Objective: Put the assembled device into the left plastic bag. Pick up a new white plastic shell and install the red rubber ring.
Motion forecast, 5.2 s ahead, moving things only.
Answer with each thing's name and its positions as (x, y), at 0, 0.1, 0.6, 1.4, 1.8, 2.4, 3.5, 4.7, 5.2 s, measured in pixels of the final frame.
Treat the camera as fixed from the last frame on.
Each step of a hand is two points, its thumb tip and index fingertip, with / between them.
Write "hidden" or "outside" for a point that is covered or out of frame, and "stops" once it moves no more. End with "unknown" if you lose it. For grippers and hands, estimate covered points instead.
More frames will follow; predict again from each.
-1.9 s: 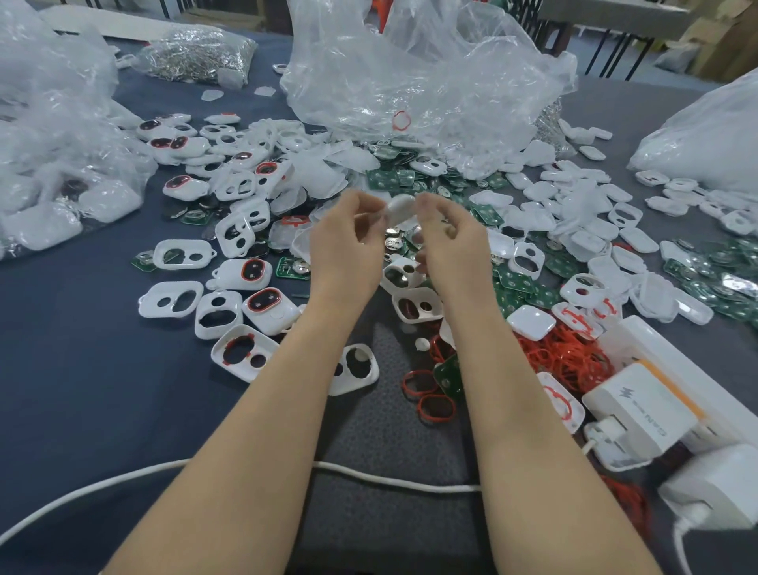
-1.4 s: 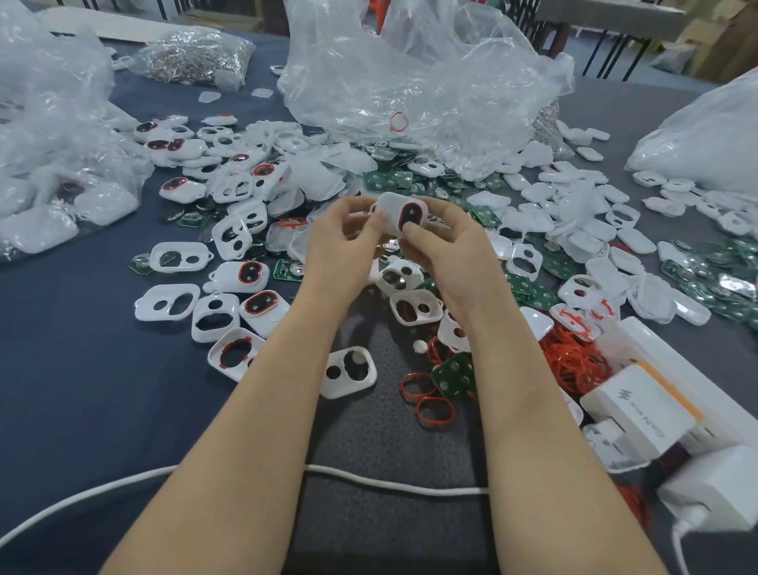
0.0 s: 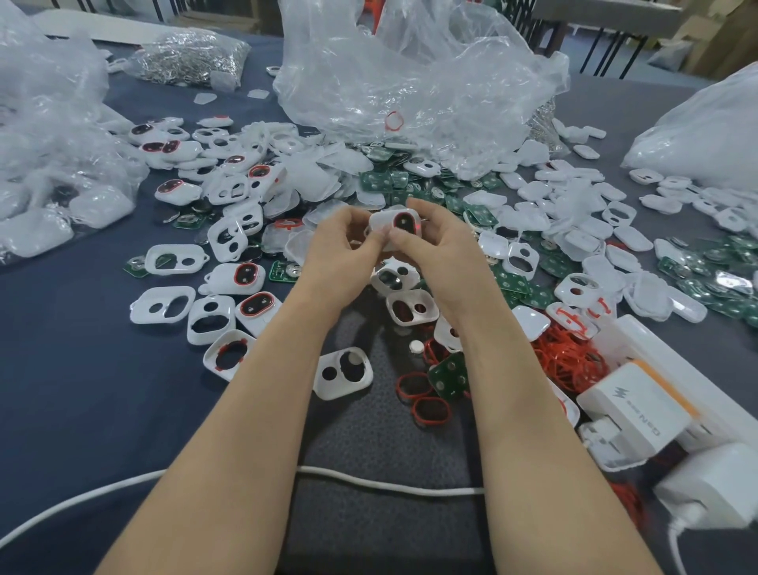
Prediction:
assembled white device with red-rimmed black face: (396, 223) (392, 222) (384, 212) outside outside hidden hidden hidden hidden
white plastic shell with two holes: hidden hidden hidden hidden hidden (394, 184) (371, 203) (349, 200) (392, 202)
red rubber ring: hidden hidden hidden hidden hidden hidden hidden (373, 223) (394, 215)
left hand: (389, 221)/(385, 222) (384, 220)/(379, 221) (377, 211)/(374, 214) outside (111, 141)/(107, 130) (385, 197)/(378, 206) (364, 207)/(368, 208) (357, 208)/(345, 215) (375, 202)/(380, 213)
right hand: (387, 229)/(400, 204) (390, 235)/(395, 209) (392, 217)/(402, 192) (112, 183)/(109, 164) (228, 201)/(231, 194) (419, 202)/(433, 196) (465, 257)/(442, 258) (392, 220)/(376, 209) (408, 200)/(407, 212)

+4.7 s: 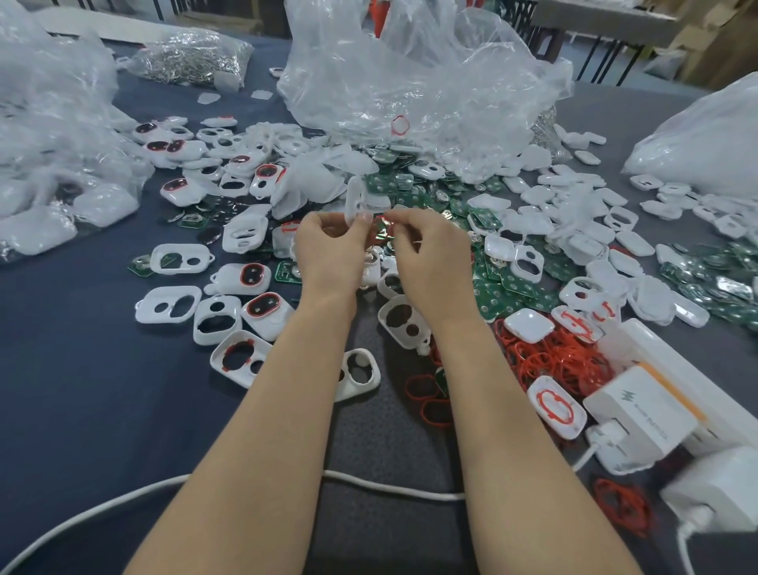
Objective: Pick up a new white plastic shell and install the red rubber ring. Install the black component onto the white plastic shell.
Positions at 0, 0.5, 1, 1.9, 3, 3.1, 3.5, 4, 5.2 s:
white plastic shell with two holes: (356, 202) (401, 204) (400, 207) (401, 213) (392, 207) (391, 204) (337, 199) (279, 196) (259, 196)
red rubber ring: (380, 225) (402, 217) (403, 219) (406, 226) (396, 216) (396, 215) (348, 210) (290, 200) (271, 199)
left hand: (365, 210)/(352, 216) (383, 204)/(387, 215) (388, 212)/(392, 217) (397, 214)/(405, 215) (382, 218)/(386, 213) (382, 218)/(386, 211) (331, 188)/(332, 195) (274, 169)/(298, 190) (269, 199)/(246, 199)
right hand: (400, 222)/(383, 211) (416, 203)/(415, 214) (416, 208)/(414, 219) (419, 213)/(416, 225) (401, 218)/(397, 214) (394, 221)/(394, 211) (447, 221)/(437, 206) (349, 273)/(356, 251) (369, 224)/(363, 227)

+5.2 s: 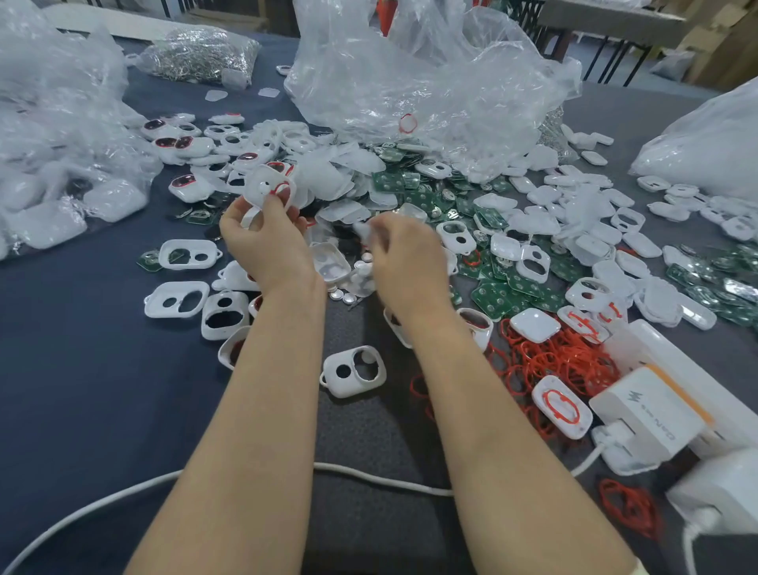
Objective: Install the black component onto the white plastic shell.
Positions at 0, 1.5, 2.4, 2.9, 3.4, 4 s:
white plastic shell with two holes: (267, 193) (114, 149) (113, 151) (123, 155) (202, 160) (394, 199)
red rubber ring: (278, 196) (131, 151) (130, 153) (140, 157) (217, 164) (396, 213)
left hand: (277, 196)/(254, 196) (125, 167)/(114, 159) (125, 166)/(116, 155) (139, 173)/(133, 163) (210, 173)/(210, 162) (382, 201)/(379, 187)
right hand: (376, 221)/(369, 225) (222, 226)/(216, 193) (222, 202)/(203, 193) (273, 208)/(243, 199) (313, 247)/(307, 243) (431, 215)/(428, 208)

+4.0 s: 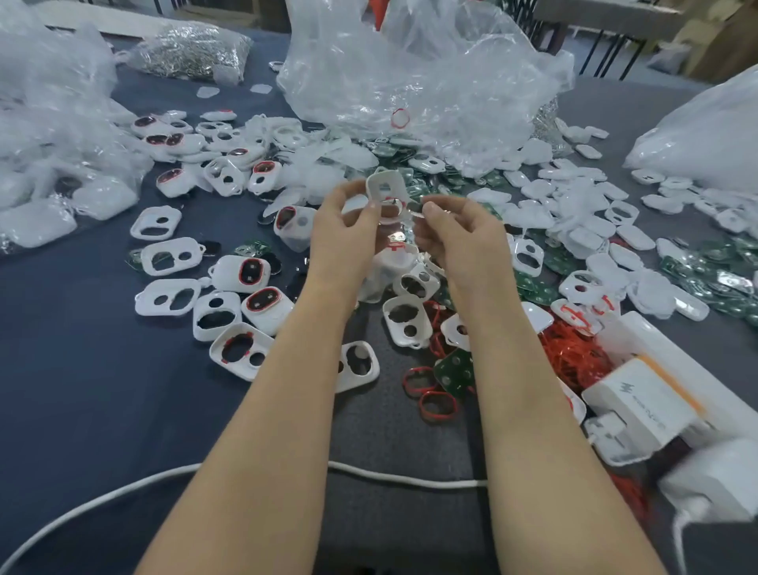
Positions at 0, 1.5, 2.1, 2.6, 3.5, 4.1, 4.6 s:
white plastic shell with two holes: (387, 196) (402, 207) (427, 223) (411, 216) (412, 233) (408, 219) (411, 218)
red rubber ring: (390, 210) (402, 220) (407, 211) (412, 202) (412, 217) (407, 206) (408, 203)
black oval face insert: (416, 206) (400, 220) (406, 211) (411, 203) (411, 219) hidden hidden
left hand: (375, 198)/(372, 184) (393, 223)/(392, 201) (401, 222)/(410, 207) (392, 198)/(398, 195) (399, 213)/(401, 219) (394, 206)/(395, 207) (398, 206)/(401, 206)

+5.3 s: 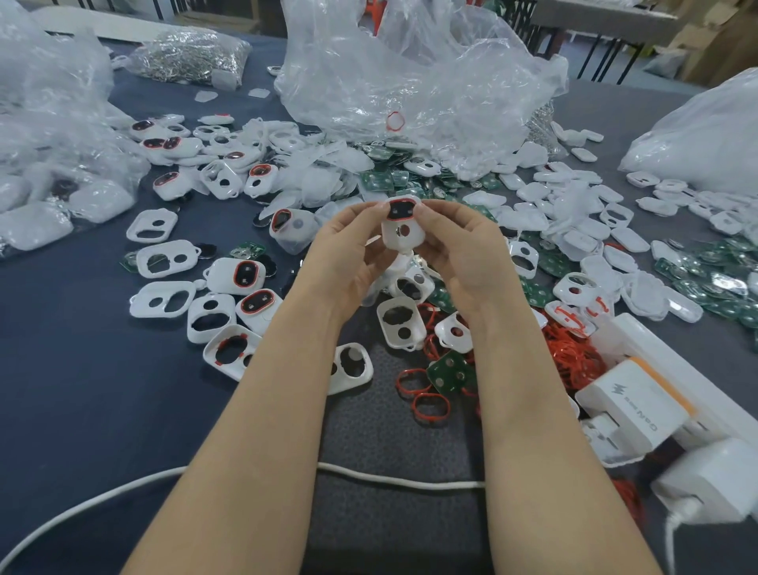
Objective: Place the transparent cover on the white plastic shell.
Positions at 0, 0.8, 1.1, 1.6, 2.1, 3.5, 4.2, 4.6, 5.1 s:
white plastic shell with two holes: (403, 223) (424, 207) (431, 209) (416, 207) (387, 208) (400, 220) (387, 224) (405, 219) (403, 220)
red rubber ring: (403, 209) (421, 195) (421, 201) (422, 210) (398, 210) hidden (388, 212) (405, 210) (403, 213)
black oval face insert: (403, 209) (421, 195) (421, 201) (424, 212) (424, 194) (408, 223) (398, 213) stops
left hand: (388, 207)/(388, 208) (400, 226)/(411, 187) (407, 213)/(410, 200) (410, 210)/(420, 205) (391, 216)/(391, 212) (400, 207)/(403, 218) (374, 207)/(387, 209) (386, 208)/(395, 208) (394, 216)/(391, 213)
right hand: (413, 211)/(414, 210) (419, 218)/(418, 204) (418, 213)/(416, 206) (432, 210)/(436, 206) (427, 204)/(432, 195) (415, 215)/(403, 207) (409, 205)/(405, 202) (418, 203)/(416, 198) (408, 214)/(410, 205)

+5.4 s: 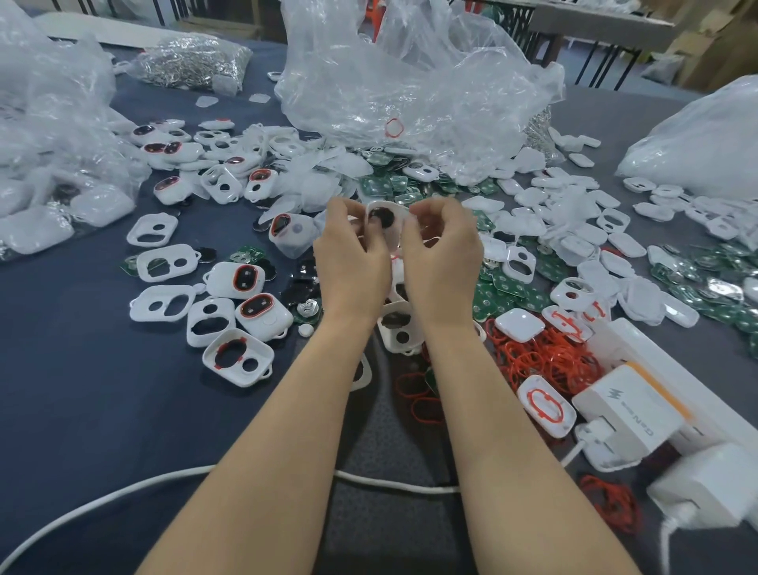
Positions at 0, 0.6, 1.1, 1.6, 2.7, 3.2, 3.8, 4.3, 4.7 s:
white plastic shell with two holes: (386, 225) (413, 221) (410, 207) (374, 225) (297, 200) (372, 214) (387, 214) (391, 212) (395, 212)
red rubber ring: (383, 217) (415, 208) (394, 214) (374, 220) (292, 193) (371, 207) (386, 207) stops
black oval face insert: (383, 217) (415, 208) (394, 214) (374, 220) (292, 193) (371, 207) (386, 207) stops
left hand: (372, 212)/(368, 213) (378, 212)/(392, 193) (412, 198)/(404, 195) (374, 228)/(379, 211) (294, 195)/(282, 190) (367, 209)/(367, 205) (374, 208)/(381, 205) (377, 209)/(380, 205) (391, 217)/(386, 204)
right hand: (407, 215)/(407, 206) (423, 212)/(414, 205) (413, 199)/(403, 206) (424, 223)/(413, 201) (332, 293)/(326, 294) (389, 220)/(390, 220) (401, 218)/(403, 218) (403, 217)/(413, 217) (400, 224)/(412, 214)

